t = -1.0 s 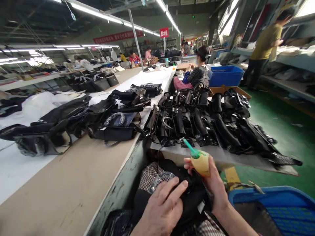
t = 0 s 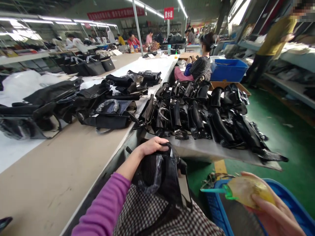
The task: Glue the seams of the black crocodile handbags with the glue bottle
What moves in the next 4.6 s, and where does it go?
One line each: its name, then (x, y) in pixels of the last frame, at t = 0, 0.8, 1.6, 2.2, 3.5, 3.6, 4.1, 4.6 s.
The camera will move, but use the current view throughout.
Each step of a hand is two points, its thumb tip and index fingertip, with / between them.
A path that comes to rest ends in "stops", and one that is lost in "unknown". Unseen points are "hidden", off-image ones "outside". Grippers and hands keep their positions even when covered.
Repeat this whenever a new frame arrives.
black crocodile handbag: (161, 176) (170, 182) (170, 181) (169, 182) (169, 177) stops
yellow glue bottle with green nozzle: (216, 166) (229, 183) (240, 187) (232, 185) (231, 204) (231, 204) (224, 179) (227, 192)
left hand: (171, 150)/(171, 153) (182, 159)/(183, 159) (183, 159)/(183, 159) (182, 159)/(182, 159) (181, 154)/(181, 155) stops

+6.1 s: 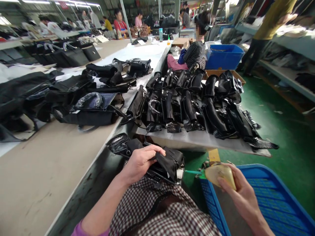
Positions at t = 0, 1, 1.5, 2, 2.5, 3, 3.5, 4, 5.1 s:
black crocodile handbag: (155, 163) (152, 164) (152, 168) (151, 168) (151, 168) (150, 169) (150, 170) stops
yellow glue bottle with green nozzle: (219, 176) (214, 170) (214, 172) (213, 168) (212, 168) (213, 167) (217, 173) (215, 177) (216, 186)
left hand: (158, 159)/(164, 161) (154, 163)/(162, 165) (154, 168)/(162, 168) (152, 170)/(162, 170) (154, 169)/(162, 169) (154, 171)/(162, 171) (152, 173)/(161, 174) (151, 179)/(159, 183) (152, 180)/(160, 182)
right hand: (219, 177)/(222, 166) (214, 171)/(219, 163) (213, 171)/(217, 165) (213, 169)/(216, 161) (212, 169)/(215, 161) (212, 167)/(217, 161) (217, 172)/(216, 166) (214, 178)/(218, 169) (214, 185)/(214, 177)

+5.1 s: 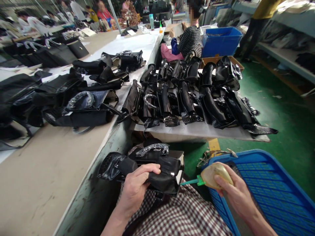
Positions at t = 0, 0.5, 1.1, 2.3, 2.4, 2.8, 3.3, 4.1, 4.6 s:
black crocodile handbag: (150, 168) (150, 169) (149, 168) (149, 168) (149, 167) (148, 165) (149, 152) (164, 203) (164, 201)
yellow glue bottle with green nozzle: (216, 176) (215, 174) (214, 172) (214, 173) (215, 174) (220, 174) (235, 172) (231, 174) (212, 161)
left hand: (152, 176)/(159, 177) (152, 176)/(160, 179) (153, 175)/(160, 179) (152, 175)/(161, 178) (152, 175)/(160, 177) (151, 172)/(158, 171) (148, 147)/(145, 154) (136, 175)/(134, 176) (163, 189)/(157, 161)
right hand: (214, 175)/(213, 167) (214, 173)/(216, 165) (213, 170)/(215, 164) (214, 173)/(218, 166) (215, 175)/(219, 167) (222, 174)/(218, 169) (242, 169)/(221, 165) (245, 169)/(213, 159) (220, 156)/(197, 153)

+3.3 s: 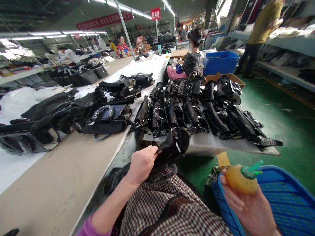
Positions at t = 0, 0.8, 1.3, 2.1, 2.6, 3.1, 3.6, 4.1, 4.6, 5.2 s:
black crocodile handbag: (160, 156) (174, 198) (174, 196) (160, 182) (165, 178) (169, 183) (167, 183) stops
yellow glue bottle with green nozzle: (240, 179) (232, 174) (215, 163) (191, 135) (239, 168) (229, 170) (223, 168) (229, 182) (225, 171) (227, 178)
left hand: (159, 151)/(156, 158) (149, 175)/(148, 175) (173, 187)/(167, 161) (177, 174)/(185, 173) (172, 144)/(173, 146) (181, 152)/(181, 154) stops
right hand: (247, 176)/(226, 172) (244, 169)/(216, 161) (222, 159)/(202, 156) (199, 130)/(188, 133) (239, 166)/(235, 157) (228, 170)/(230, 159) (222, 169)/(224, 159) (227, 183)/(227, 169) (224, 173)/(226, 162) (225, 179)/(224, 167)

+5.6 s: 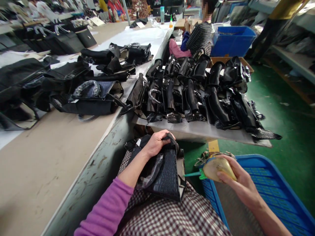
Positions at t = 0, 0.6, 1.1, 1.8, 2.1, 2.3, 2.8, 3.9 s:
yellow glue bottle with green nozzle: (218, 169) (225, 173) (223, 177) (226, 186) (226, 187) (226, 183) (225, 182) (225, 185)
left hand: (175, 139)/(175, 141) (173, 137)/(173, 141) (169, 141)/(171, 142) (169, 141)/(171, 142) (169, 141)/(170, 142) stops
right hand: (218, 171)/(218, 158) (225, 172)/(223, 162) (221, 176)/(221, 168) (224, 185)/(222, 173) (224, 184)/(223, 174) (224, 181)/(226, 172) (223, 182)/(226, 172) (223, 183)/(221, 173)

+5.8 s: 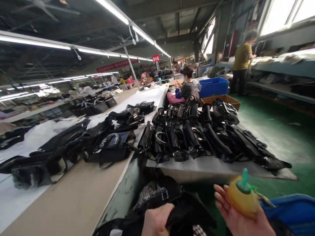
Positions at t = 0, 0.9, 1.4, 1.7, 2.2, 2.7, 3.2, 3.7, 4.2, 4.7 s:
black crocodile handbag: (167, 211) (136, 211) (145, 216) outside (150, 213) (148, 210) stops
yellow glue bottle with green nozzle: (242, 197) (188, 173) (240, 209) (234, 218) (230, 197) (213, 192) (210, 191) (212, 195) (213, 199) (216, 202)
left hand: (171, 214)/(175, 214) (160, 192)/(170, 190) (158, 226)/(163, 214) outside (171, 216)/(170, 214) (168, 215)/(169, 216) stops
right hand: (252, 194)/(228, 188) (192, 166)/(186, 168) (239, 209)/(235, 197) (235, 217)/(231, 204) (229, 194)/(228, 183) (210, 192)/(213, 185) (207, 191)/(209, 183) (208, 192)/(209, 190) (209, 196)/(210, 193) (212, 198)/(212, 195)

